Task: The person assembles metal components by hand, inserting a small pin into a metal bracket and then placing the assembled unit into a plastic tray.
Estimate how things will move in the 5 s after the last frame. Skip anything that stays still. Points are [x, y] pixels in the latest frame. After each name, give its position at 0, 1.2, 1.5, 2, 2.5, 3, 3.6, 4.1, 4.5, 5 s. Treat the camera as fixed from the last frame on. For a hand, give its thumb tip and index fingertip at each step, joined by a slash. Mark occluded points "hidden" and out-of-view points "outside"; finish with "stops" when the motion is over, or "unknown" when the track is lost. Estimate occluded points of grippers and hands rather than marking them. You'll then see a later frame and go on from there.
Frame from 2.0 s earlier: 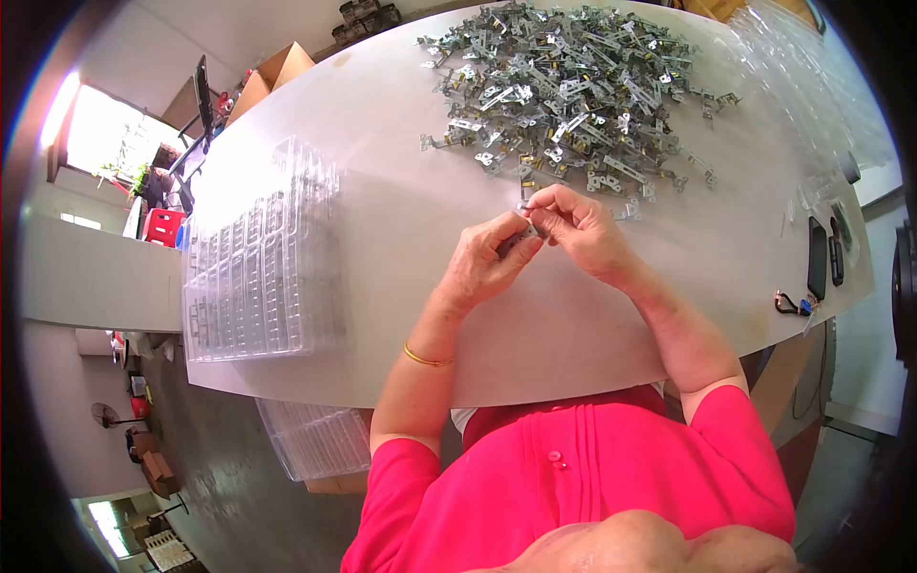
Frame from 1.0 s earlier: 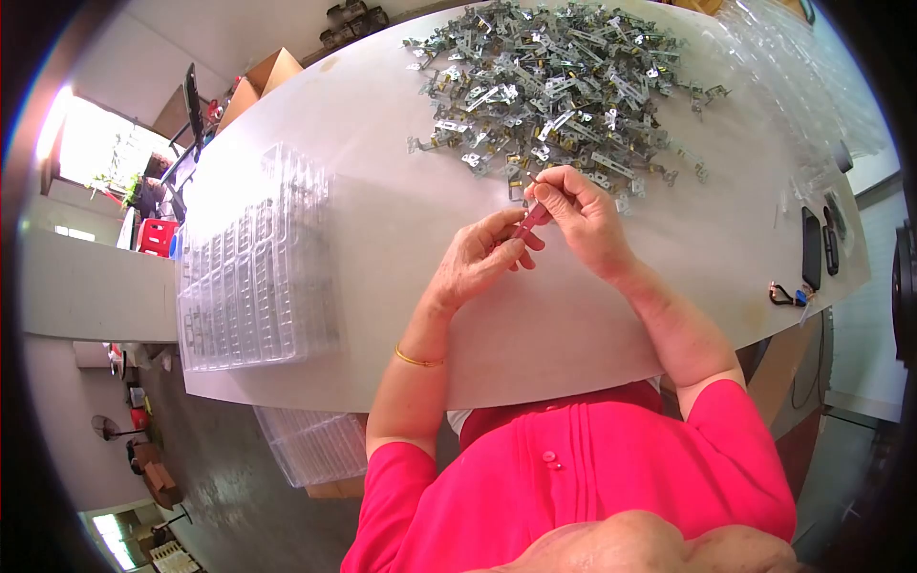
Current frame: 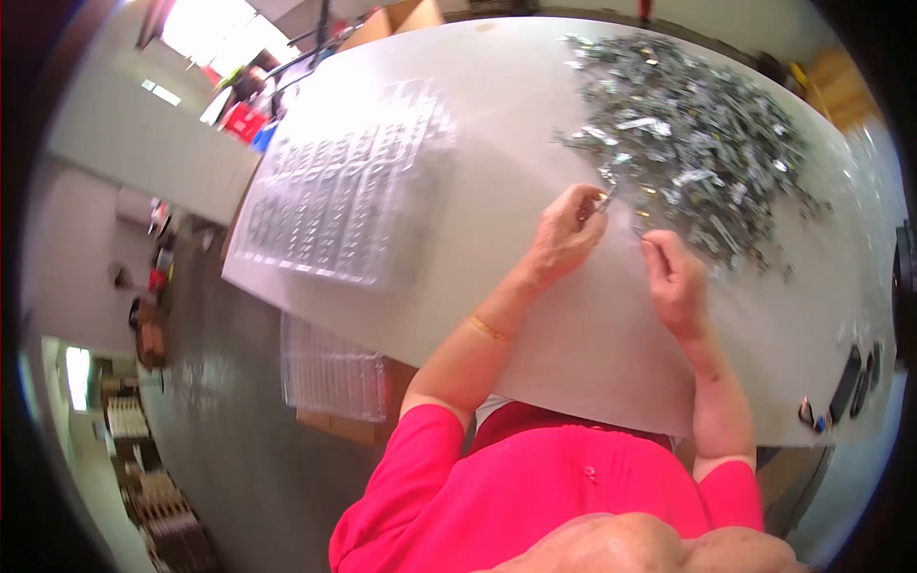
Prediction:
small metal pin: [638, 235] [605, 265] [603, 264] [612, 257] [423, 399] [422, 390] [422, 385] [422, 386] [424, 386] [522, 308]
metal bracket: [603, 201] [559, 187] [557, 190] [551, 155] [257, 169] [280, 138] [291, 138] [288, 149] [278, 148] hidden
left hand: [602, 215]/[599, 193] [546, 188]/[544, 194] [545, 187]/[539, 189] [562, 186]/[553, 180] [252, 175]/[254, 175] [279, 141]/[276, 144] [291, 142]/[287, 145] [279, 153]/[283, 154] [264, 143]/[265, 145] [469, 462]/[473, 456]
right hand: [644, 245]/[648, 243] [614, 272]/[614, 273] [612, 270]/[613, 272] [617, 265]/[617, 271] [436, 401]/[434, 394] [432, 389]/[433, 387] [429, 385]/[431, 386] [431, 385]/[433, 386] [432, 386]/[433, 386] [534, 314]/[534, 321]

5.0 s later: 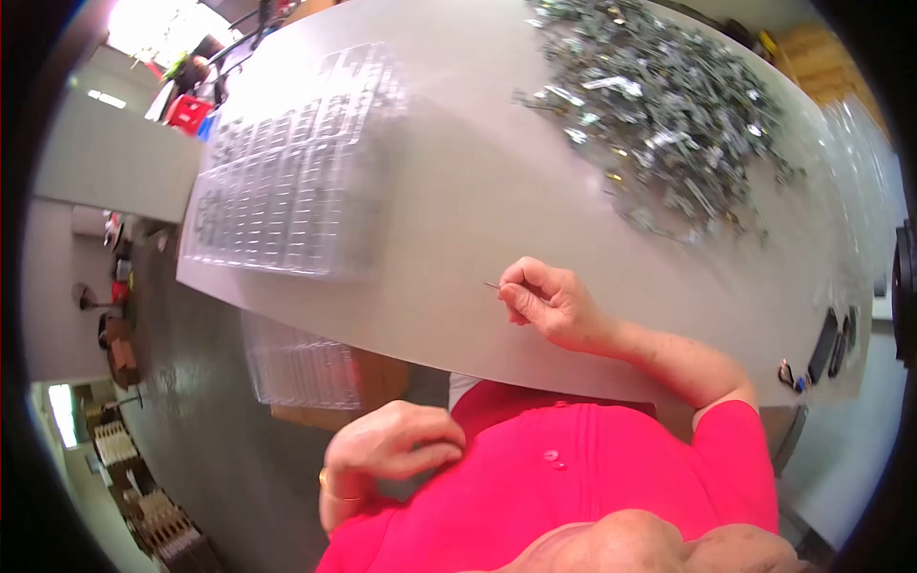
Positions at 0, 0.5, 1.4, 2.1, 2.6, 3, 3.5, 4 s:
small metal pin: [491, 285] [539, 291] [548, 297] [543, 294] [541, 294] [538, 293] [539, 296] [546, 285]
right hand: [505, 291]/[505, 298] [553, 297]/[549, 303] [561, 308]/[557, 313] [556, 304]/[553, 309] [553, 300]/[551, 306] [550, 299]/[549, 307] [550, 305]/[548, 307] [557, 292]/[559, 291]

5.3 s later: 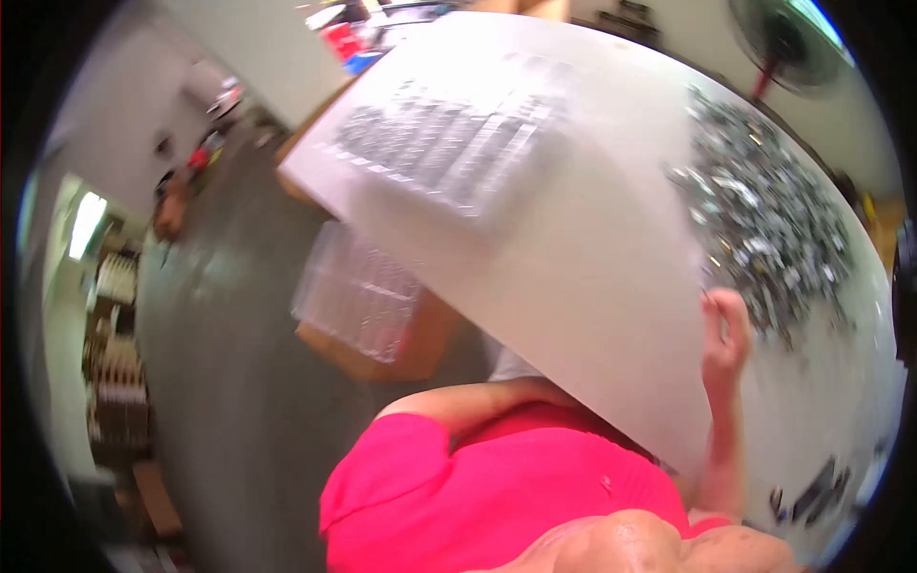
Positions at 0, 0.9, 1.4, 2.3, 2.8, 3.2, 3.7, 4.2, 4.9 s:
small metal pin: hidden [687, 269] [685, 265] [718, 267] [689, 255] [688, 252] [697, 257] [695, 260] [685, 268]
metal bracket: hidden hidden [686, 246] [661, 265] [677, 252] [677, 250] [677, 251] [682, 268] [658, 234]
right hand: [708, 301]/[710, 304] [697, 281]/[698, 278] [691, 284]/[693, 273] [717, 275]/[715, 274] [696, 263]/[696, 268] [694, 264]/[695, 269] [699, 269]/[700, 275] [698, 270]/[702, 264] [692, 275]/[696, 271]

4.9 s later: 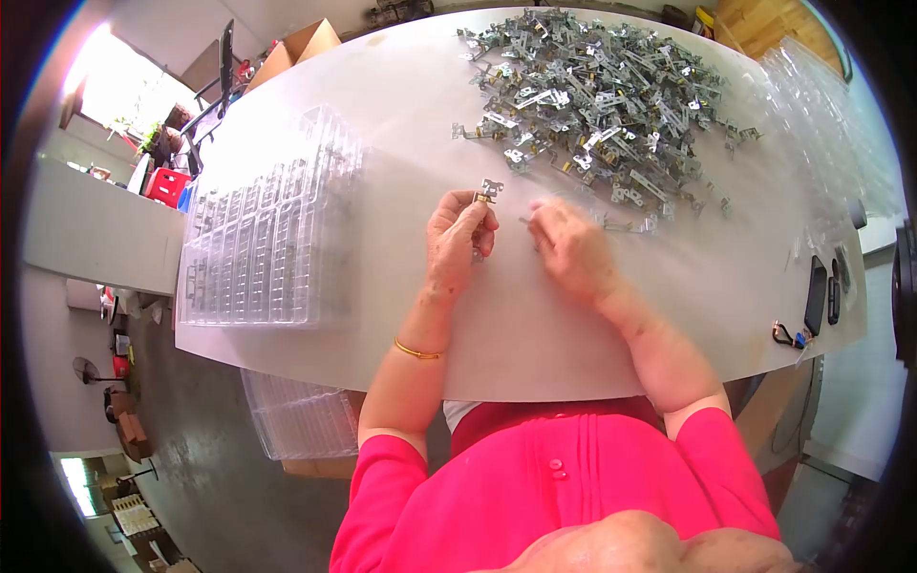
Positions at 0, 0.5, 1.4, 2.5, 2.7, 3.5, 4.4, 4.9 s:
small metal pin: [524, 221] [531, 207] [537, 215] [548, 195] [541, 199] [530, 212] [541, 199] [530, 210]
metal bracket: [483, 205] [511, 208] [538, 243] [506, 207] [507, 219] [503, 222] [501, 234] [500, 231]
left hand: [478, 201]/[482, 201] [504, 210]/[507, 209] [533, 247]/[531, 236] [497, 207]/[513, 184] [489, 205]/[510, 192] [508, 214]/[515, 207] stops
right hand: [536, 222]/[538, 216] [540, 220]/[545, 219] [542, 223]/[538, 226] [550, 204]/[543, 207] [545, 213]/[543, 212] [538, 225]/[545, 211] [547, 212]/[546, 212] [539, 221]/[541, 222]

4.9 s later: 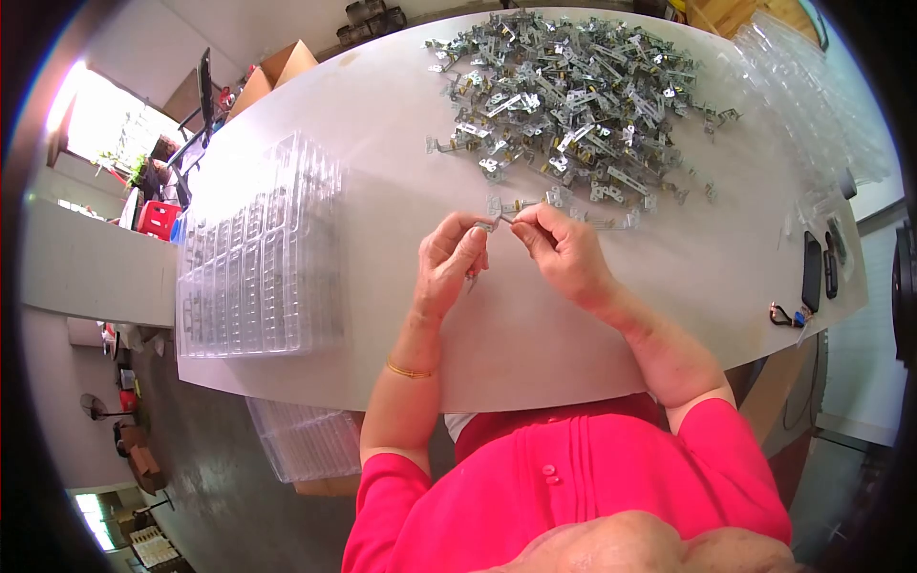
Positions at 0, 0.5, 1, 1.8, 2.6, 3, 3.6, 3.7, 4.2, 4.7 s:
small metal pin: [506, 219] [499, 224] [506, 232] hidden [505, 225] [496, 240] [489, 245] [486, 251] stops
metal bracket: [479, 244] [500, 237] [517, 252] [504, 246] [498, 218] [492, 229] [437, 198] [436, 204] [424, 210] [429, 211]
left hand: [478, 228]/[492, 224] [497, 240]/[504, 234] [520, 258]/[516, 248] [512, 242]/[510, 221] [500, 240]/[494, 196] [506, 248]/[500, 203] [439, 213]/[435, 196] [440, 215]/[434, 201] [429, 217]/[422, 214] [425, 223]/[416, 220]
right hand: [516, 230]/[519, 230] [524, 220]/[509, 227] [519, 234]/[515, 236] [527, 216]/[527, 218] [518, 233]/[523, 233] [516, 240]/[520, 237] [507, 252]/[507, 247] [504, 257]/[504, 251] stops

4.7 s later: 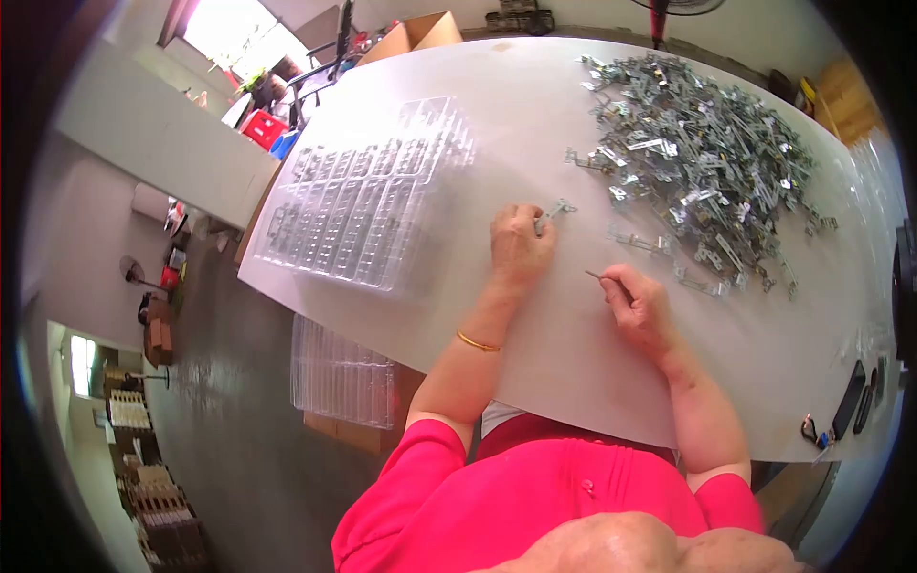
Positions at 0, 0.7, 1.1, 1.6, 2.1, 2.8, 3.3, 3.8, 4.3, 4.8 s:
small metal pin: [593, 275] [606, 265] [608, 266] [609, 268] [607, 265] [611, 303] [648, 290] [663, 266] [655, 271] [661, 262]
metal bracket: [552, 215] [448, 170] [282, 215] [294, 220] hidden hidden hidden hidden hidden hidden
metal bracket: [639, 242] [639, 242] [639, 242] [639, 242] [639, 242] [652, 248] [635, 236] [625, 251] [630, 258] [646, 267]
left hand: [545, 223]/[537, 218] [439, 193]/[432, 183] [280, 221]/[276, 222] [296, 221]/[293, 225] [295, 210]/[291, 203] [635, 252]/[641, 233] [616, 240]/[619, 236] [625, 271]/[616, 240] [621, 278]/[627, 252] [627, 275]/[650, 254]
right hand: [605, 283]/[607, 280] [615, 273]/[615, 276] [617, 273]/[616, 277] [618, 274]/[617, 278] [616, 270]/[615, 274] [620, 315]/[618, 322] [653, 297]/[649, 306] [668, 279]/[660, 282] [657, 279]/[652, 282] [662, 280]/[658, 272]

